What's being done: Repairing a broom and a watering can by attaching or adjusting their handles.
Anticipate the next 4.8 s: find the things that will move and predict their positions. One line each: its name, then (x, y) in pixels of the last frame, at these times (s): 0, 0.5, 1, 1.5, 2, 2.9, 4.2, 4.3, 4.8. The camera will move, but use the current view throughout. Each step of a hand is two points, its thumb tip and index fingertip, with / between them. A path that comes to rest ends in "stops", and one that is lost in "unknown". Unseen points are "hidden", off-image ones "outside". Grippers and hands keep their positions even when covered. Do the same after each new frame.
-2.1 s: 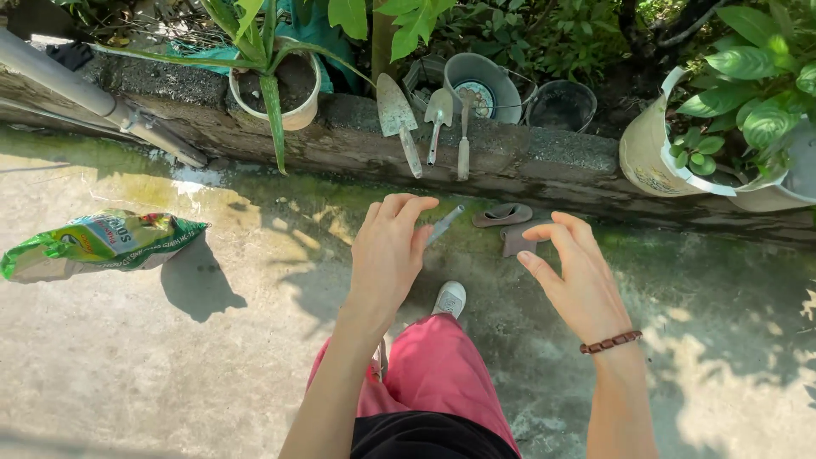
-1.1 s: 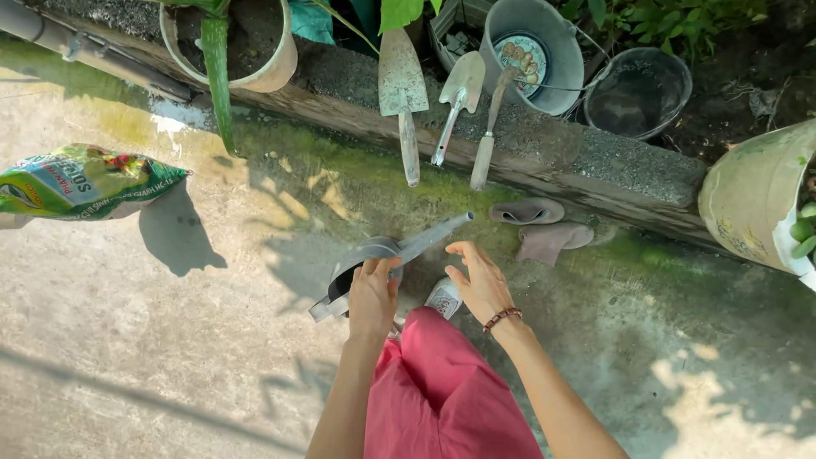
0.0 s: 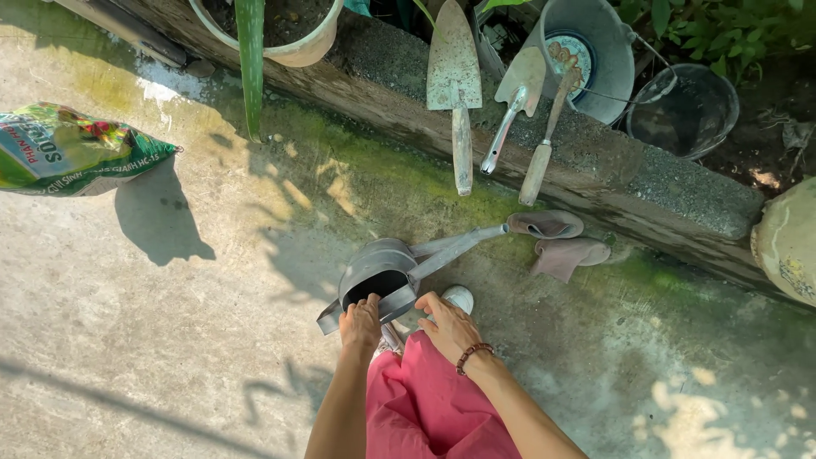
grey metal watering can: (380, 280) (363, 321) (358, 407) outside outside outside outside outside outside
left hand: (372, 312)/(377, 301) (367, 343)/(374, 321) (361, 414)/(370, 404) outside outside outside outside outside outside
right hand: (422, 322)/(424, 306) (413, 352)/(413, 328) (399, 418)/(390, 394) outside outside outside outside outside outside

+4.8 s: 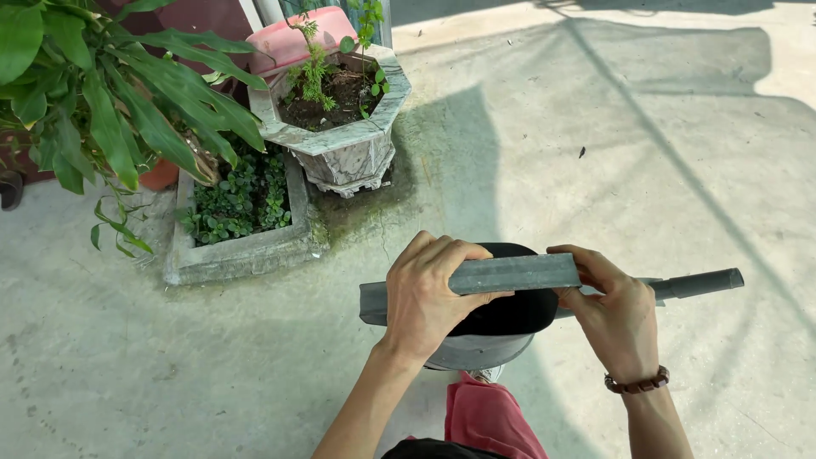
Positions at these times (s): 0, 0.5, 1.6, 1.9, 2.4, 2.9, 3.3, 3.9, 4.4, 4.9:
grey metal watering can: (485, 306) (534, 72) outside outside outside outside outside outside outside outside
left hand: (507, 293)/(482, 264) (545, 46)/(526, 26) outside outside outside outside outside outside outside outside
right hand: (558, 286)/(560, 254) (573, 59)/(571, 38) outside outside outside outside outside outside outside outside

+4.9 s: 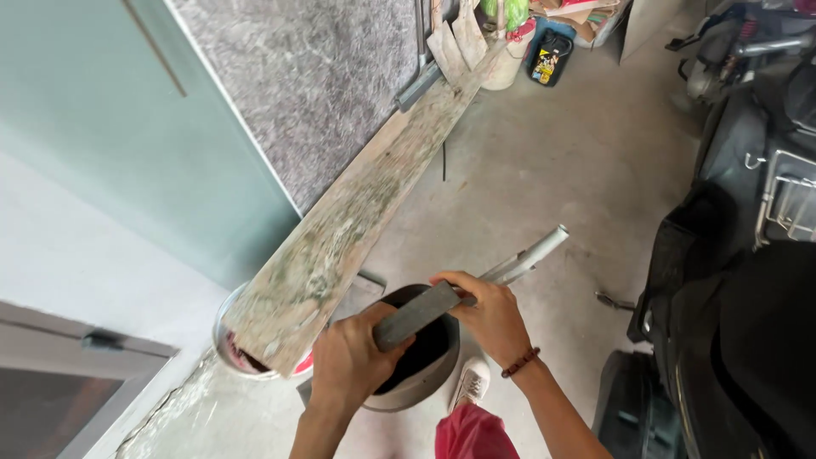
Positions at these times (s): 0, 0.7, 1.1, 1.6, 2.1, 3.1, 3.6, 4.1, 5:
grey metal watering can: (411, 347) (469, 113) (459, 53) (455, 29) (447, 29) (437, 53) (433, 59) (432, 54) (437, 54)
left hand: (411, 339)/(396, 318) (466, 100)/(447, 95) (468, 49)/(457, 42) (456, 26)/(445, 20) (451, 29)/(439, 23) (441, 32)/(434, 25) (447, 21)/(437, 21) stops
right hand: (443, 303)/(434, 279) (508, 94)/(504, 86) (525, 38)/(522, 38) (514, 2)/(510, 4) (500, 4)/(496, 8) (472, 33)/(473, 28) (483, 40)/(481, 39) (474, 26)/(471, 27) (470, 17)/(467, 18)

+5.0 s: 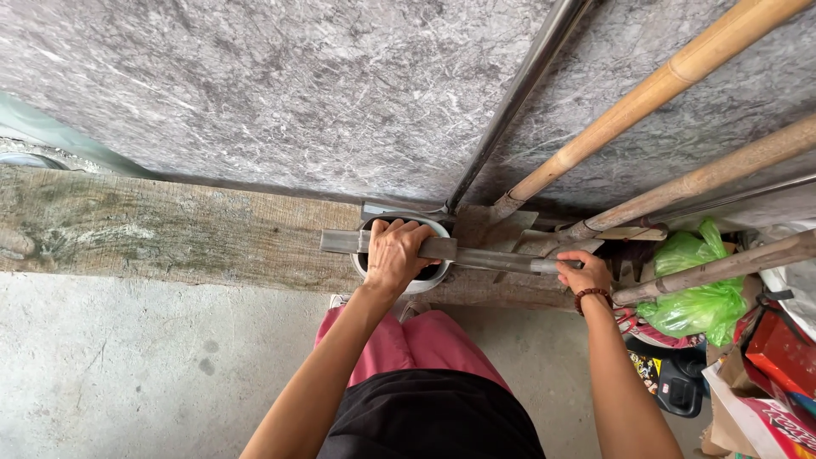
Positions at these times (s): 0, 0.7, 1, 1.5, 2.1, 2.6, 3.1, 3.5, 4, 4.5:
grey metal watering can: (408, 252) (404, 252) (402, 251) (387, 250) (390, 247) (390, 248) (386, 252) (385, 253) (383, 252) (366, 262)
left hand: (438, 261)/(431, 239) (321, 241)/(317, 237) (337, 241)/(327, 228) (340, 237)/(336, 224) (337, 238)/(333, 228) (339, 237)/(333, 225) (339, 242)/(323, 234) (338, 240)/(325, 230) (338, 240)/(324, 231) (303, 287)/(286, 266)
right hand: (558, 263)/(560, 257) (513, 237)/(518, 224) (433, 237)/(438, 223) (405, 244)/(424, 237) (403, 240)/(422, 232) (406, 242)/(423, 232) (395, 251)/(401, 225) (395, 249)/(407, 227) (396, 249)/(406, 225) (383, 252)/(369, 226)

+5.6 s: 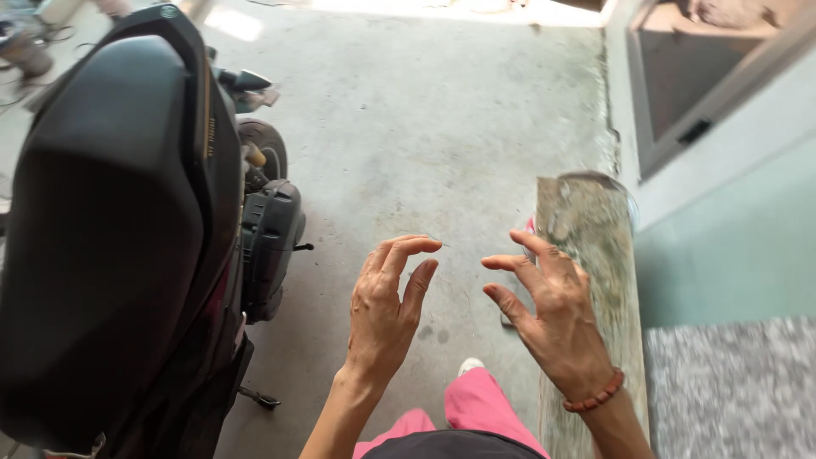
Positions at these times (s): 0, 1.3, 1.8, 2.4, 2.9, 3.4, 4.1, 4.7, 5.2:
left hand: (434, 265)/(434, 253) outside outside outside outside outside outside outside outside
right hand: (485, 295)/(488, 266) outside outside outside outside outside outside outside outside

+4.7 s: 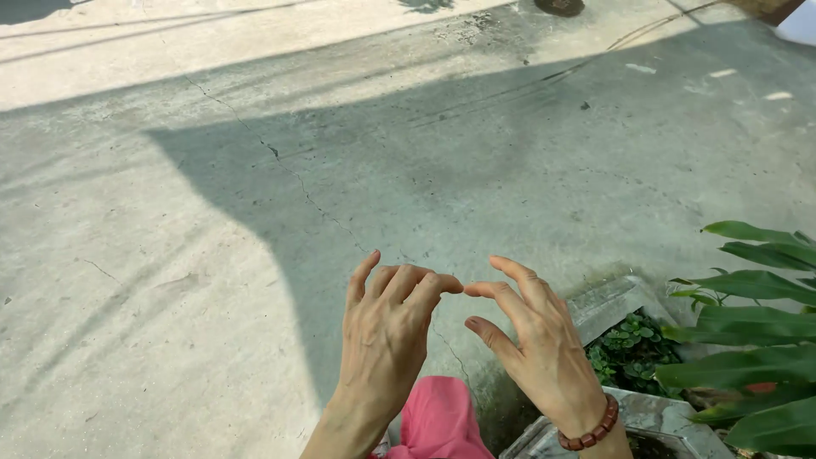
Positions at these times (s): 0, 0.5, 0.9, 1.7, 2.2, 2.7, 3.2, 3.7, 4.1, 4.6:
left hand: (426, 299)/(450, 285) (452, 33)/(457, 20) outside outside outside outside outside outside outside outside
right hand: (469, 326)/(471, 289) (460, 64)/(463, 48) outside outside outside outside outside outside outside outside

